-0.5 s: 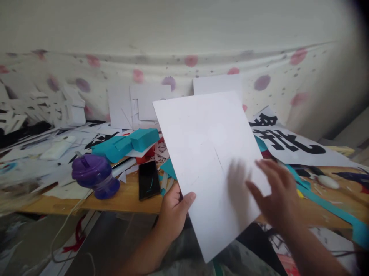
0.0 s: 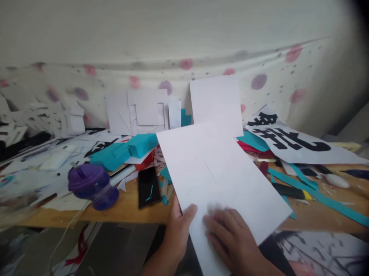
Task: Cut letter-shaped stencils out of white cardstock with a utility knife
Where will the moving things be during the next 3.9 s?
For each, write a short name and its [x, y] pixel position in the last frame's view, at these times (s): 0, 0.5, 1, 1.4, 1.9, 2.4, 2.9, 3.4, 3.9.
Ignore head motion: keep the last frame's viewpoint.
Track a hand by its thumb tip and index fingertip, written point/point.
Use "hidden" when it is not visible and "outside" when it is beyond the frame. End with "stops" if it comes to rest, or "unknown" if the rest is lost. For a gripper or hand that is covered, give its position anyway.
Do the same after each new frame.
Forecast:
white cardstock sheet: [218, 192] [217, 181] [227, 191] [229, 184] [226, 191] [226, 187] [225, 182] [229, 161] [199, 164]
left hand: [194, 199]/[186, 183] [187, 198]/[181, 180] [192, 194]/[192, 189] [195, 193]/[196, 188] [195, 205]/[197, 209] [195, 204]/[196, 211] [189, 207]/[190, 195] [175, 175]/[161, 158] [188, 190]/[173, 165]
right hand: [213, 231]/[205, 216] [262, 200]/[266, 172] [202, 218]/[203, 225] [201, 214]/[204, 222] [199, 218]/[205, 223] [199, 217]/[205, 222] [215, 229]/[213, 229] [312, 219]/[288, 204] [209, 251]/[196, 238]

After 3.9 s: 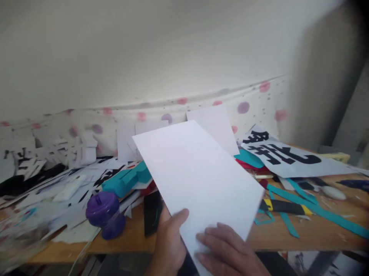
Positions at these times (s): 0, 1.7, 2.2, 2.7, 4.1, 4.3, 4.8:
white cardstock sheet: [197, 188] [216, 206] [221, 212] [227, 228] [227, 207] [226, 204] [229, 208]
yellow and black utility knife: [285, 207] hidden hidden [304, 207] [250, 226] [248, 213] [246, 237]
left hand: [189, 211]/[175, 190] [186, 225]/[182, 209] [185, 224]/[187, 222] [201, 229]/[198, 223] [206, 236]/[205, 227] stops

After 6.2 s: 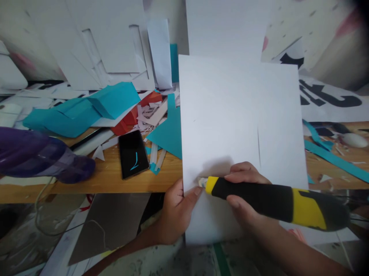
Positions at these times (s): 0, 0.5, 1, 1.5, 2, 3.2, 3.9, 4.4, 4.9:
white cardstock sheet: [241, 146] [241, 147] [241, 146] [241, 149] [226, 143] [226, 146] [227, 148] [228, 148] [233, 144]
yellow and black utility knife: [271, 201] [278, 198] [284, 195] [285, 195] [294, 189] hidden [258, 214] [268, 217] [277, 221]
left hand: [201, 185]/[203, 177] [199, 187]/[201, 180] [199, 187]/[200, 180] [199, 187]/[200, 180] [191, 176]/[190, 169] [192, 175]/[192, 169] [193, 174]/[193, 169] [193, 175]/[193, 170] [193, 179]/[193, 171]

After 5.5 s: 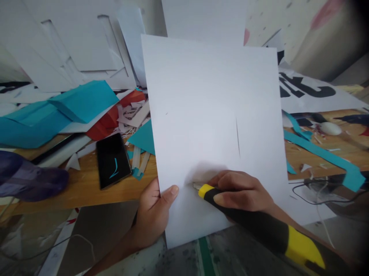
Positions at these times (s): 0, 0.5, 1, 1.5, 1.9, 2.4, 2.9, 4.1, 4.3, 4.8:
yellow and black utility knife: [265, 228] [272, 217] [274, 216] [281, 210] [287, 192] [253, 206] [245, 207] [244, 228] [245, 234] [253, 249]
right hand: [224, 214]/[216, 208] [227, 203]/[220, 201] [223, 198]/[225, 201] [231, 201]/[225, 192] [227, 169]/[237, 153] [207, 169]/[219, 157] [203, 175]/[215, 161] [207, 192]/[218, 179] [206, 197]/[216, 184] [209, 211]/[217, 197]

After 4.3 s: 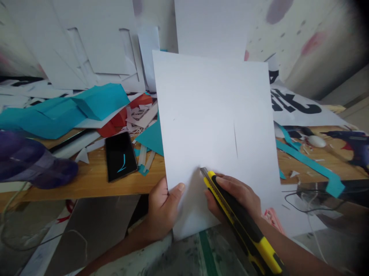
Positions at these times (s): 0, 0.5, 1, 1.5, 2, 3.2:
white cardstock sheet: [218, 142] [217, 142] [219, 149] [223, 149] [221, 147] [226, 151]
yellow and black utility knife: [240, 220] [246, 233] [265, 229] [232, 224] [223, 226] [234, 242]
left hand: [181, 183]/[182, 175] [181, 182]/[182, 174] [184, 180]/[184, 174] [176, 176]/[179, 189] [176, 176]/[178, 190] [179, 173]/[178, 190]
right hand: [207, 192]/[218, 178] [209, 204]/[218, 189] [221, 202]/[230, 185] [194, 195]/[200, 180] [192, 193]/[195, 181] [202, 209]/[201, 197]

